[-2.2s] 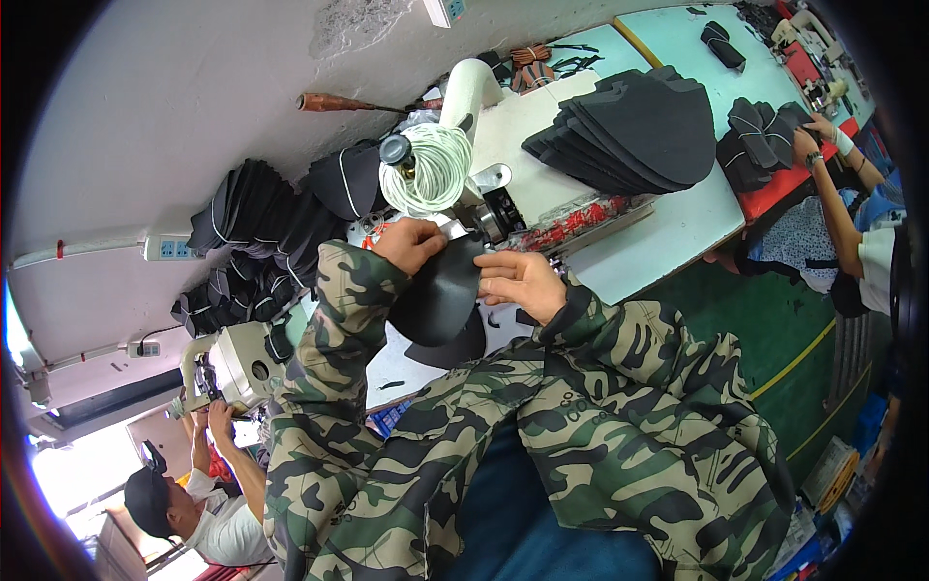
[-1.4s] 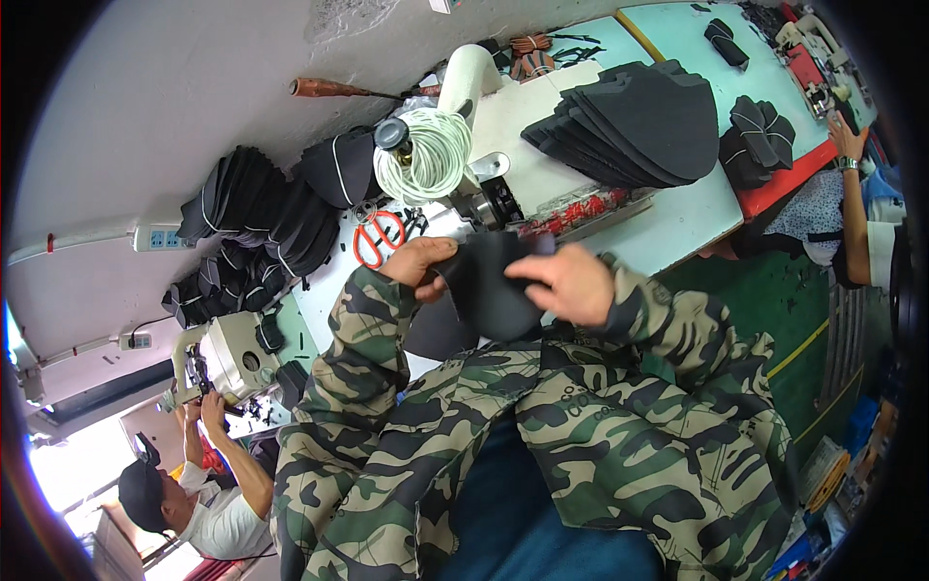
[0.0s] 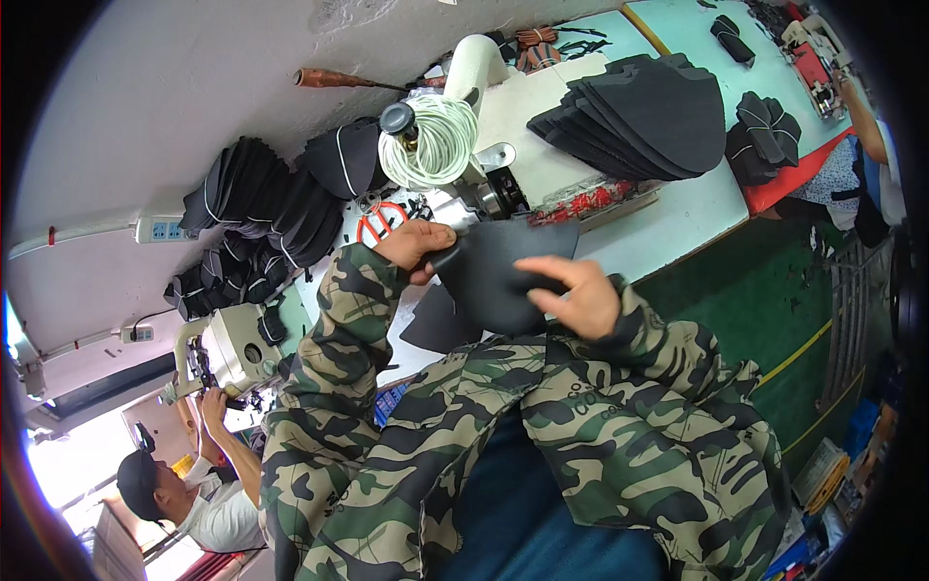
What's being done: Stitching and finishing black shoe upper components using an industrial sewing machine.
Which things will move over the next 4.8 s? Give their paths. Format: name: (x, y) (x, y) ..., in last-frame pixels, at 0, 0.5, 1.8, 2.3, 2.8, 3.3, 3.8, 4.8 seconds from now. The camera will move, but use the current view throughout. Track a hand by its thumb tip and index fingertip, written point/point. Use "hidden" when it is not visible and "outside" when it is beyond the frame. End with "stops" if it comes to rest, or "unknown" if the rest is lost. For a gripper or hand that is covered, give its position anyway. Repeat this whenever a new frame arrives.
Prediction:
black shoe upper piece: (501, 272) (475, 259) (641, 105) stops
black shoe upper piece: (438, 322) (438, 322) (447, 291) (472, 263) (500, 253) (544, 224) (538, 213) (522, 194)
left hand: (450, 236)/(456, 250) (463, 209)/(460, 222) (440, 252)/(436, 256) (468, 210)/(452, 213) (471, 214)/(462, 215) (468, 219)/(464, 219) (478, 252)/(498, 254) (456, 210)/(460, 231)
right hand: (537, 291)/(525, 265) (489, 306)/(478, 276) (489, 283)/(479, 263) (507, 274)/(492, 253) (560, 241)/(559, 235) (569, 233)/(552, 217) (575, 229)/(570, 202) (557, 234)/(550, 177)

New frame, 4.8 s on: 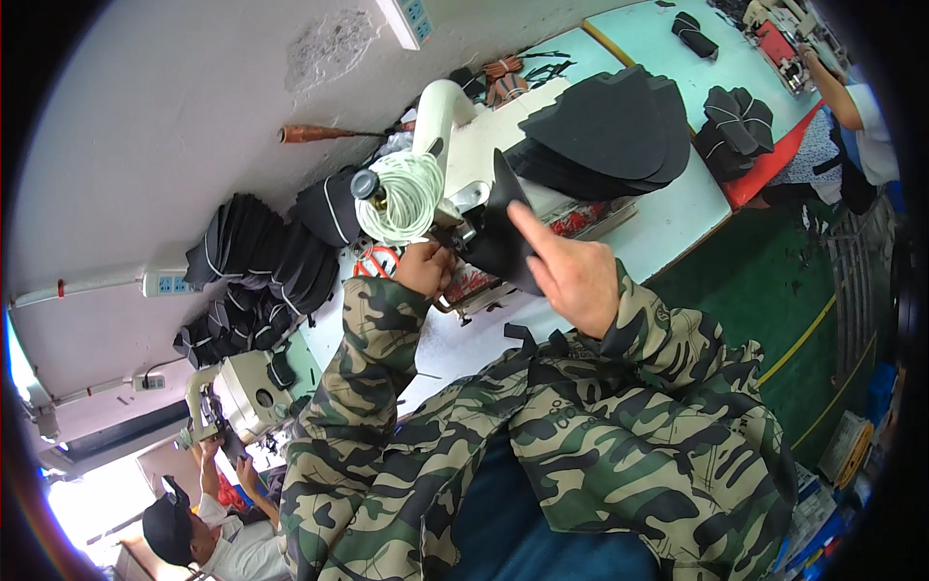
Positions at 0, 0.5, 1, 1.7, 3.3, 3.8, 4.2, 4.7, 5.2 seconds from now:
black shoe upper piece: (501, 229) (601, 123) hidden hidden hidden hidden hidden hidden hidden
stack of black shoe upper pieces: (599, 138) (599, 138) (614, 161) (672, 119) (505, 320) (471, 337) (503, 347) (521, 403) (480, 456)
left hand: (445, 249)/(450, 268) (512, 193)/(482, 184) (598, 215)/(579, 131) (513, 165)/(505, 144) (375, 240)/(371, 242) (461, 286)/(462, 275) (475, 328)/(485, 323) (586, 391)/(566, 371) (504, 444)/(499, 441)
right hand: (534, 264)/(521, 212) (664, 122)/(692, 98) (623, 176)/(630, 157) (719, 154)/(689, 128) (561, 312)/(550, 279) (526, 305)/(490, 294) (537, 307)/(508, 312) (550, 347)/(535, 337) (492, 433)/(479, 411)

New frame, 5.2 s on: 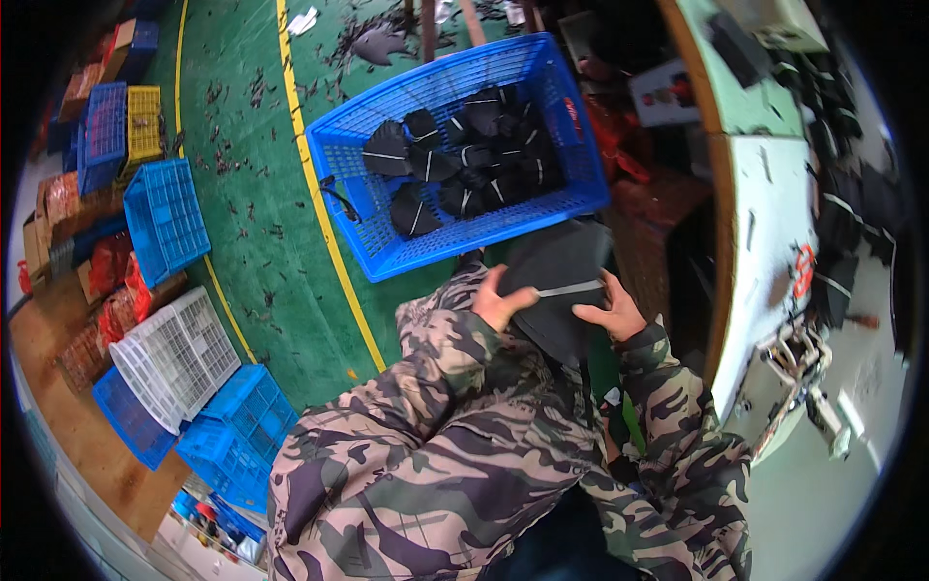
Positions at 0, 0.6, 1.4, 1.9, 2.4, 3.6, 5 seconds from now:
stack of black shoe upper pieces: (557, 288) (408, 213) (433, 217) hidden hidden hidden hidden
bundle of black shoe upper pieces: (833, 288) (833, 288) (833, 288) (833, 288) (828, 240) (819, 355) (799, 392)
red-handled scissors: (803, 272) (803, 272) (803, 272) (803, 272) (803, 272) (767, 235) (818, 247)
blue plastic crate: (457, 155) (457, 155) (483, 166) (858, 269) stops
left hand: (528, 295)/(508, 268) (401, 234)/(378, 235) (487, 242)/(484, 232) (789, 258)/(774, 245) (817, 241)/(788, 218) (763, 248)/(772, 215) (764, 264)/(780, 260)
right hand: (584, 306)/(595, 274) (576, 316)/(578, 308) (608, 383)/(607, 372) (663, 405)/(658, 393) (669, 424)/(662, 417) (774, 384)/(768, 359) (755, 427)/(748, 402)

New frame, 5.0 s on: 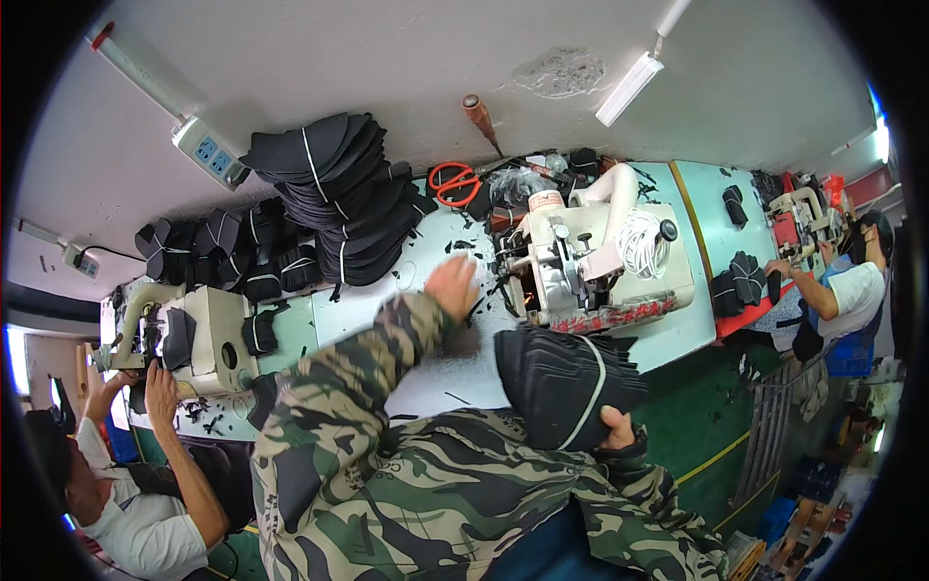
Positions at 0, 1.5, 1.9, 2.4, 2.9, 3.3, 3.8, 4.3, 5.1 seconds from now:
bundle of black shoe upper pieces: (569, 385) (594, 390) (584, 424) (556, 384) (560, 382) (560, 378) (567, 403) (561, 388) (570, 385)
small stack of black shoe upper pieces: hidden hidden hidden hidden hidden hidden (553, 406) (373, 374) (367, 393)
left hand: (474, 291)/(471, 262) (586, 412)/(579, 411) (461, 278)/(451, 281) (572, 421)/(568, 395) (572, 402)/(557, 392) (574, 399)/(561, 389) (530, 380)/(524, 366) (359, 384)/(335, 377) (570, 403)/(565, 385)
right hand: (602, 412)/(593, 379) (611, 375)/(582, 377) (614, 407)/(597, 395) (574, 386)/(569, 373) (584, 379)/(571, 375) (584, 374)/(571, 374) (574, 380)/(570, 370) (589, 385)/(584, 373) (593, 387)/(583, 379)

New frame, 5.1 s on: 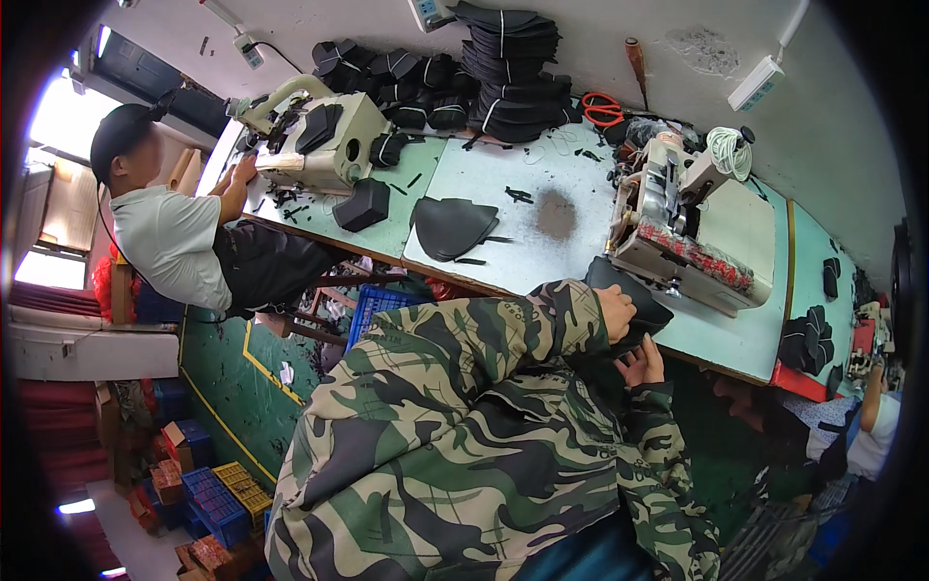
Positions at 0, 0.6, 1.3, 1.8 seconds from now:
left hand: (620, 333)/(624, 315) (597, 254)/(602, 239) (618, 339)/(622, 303) (613, 337)/(619, 311)

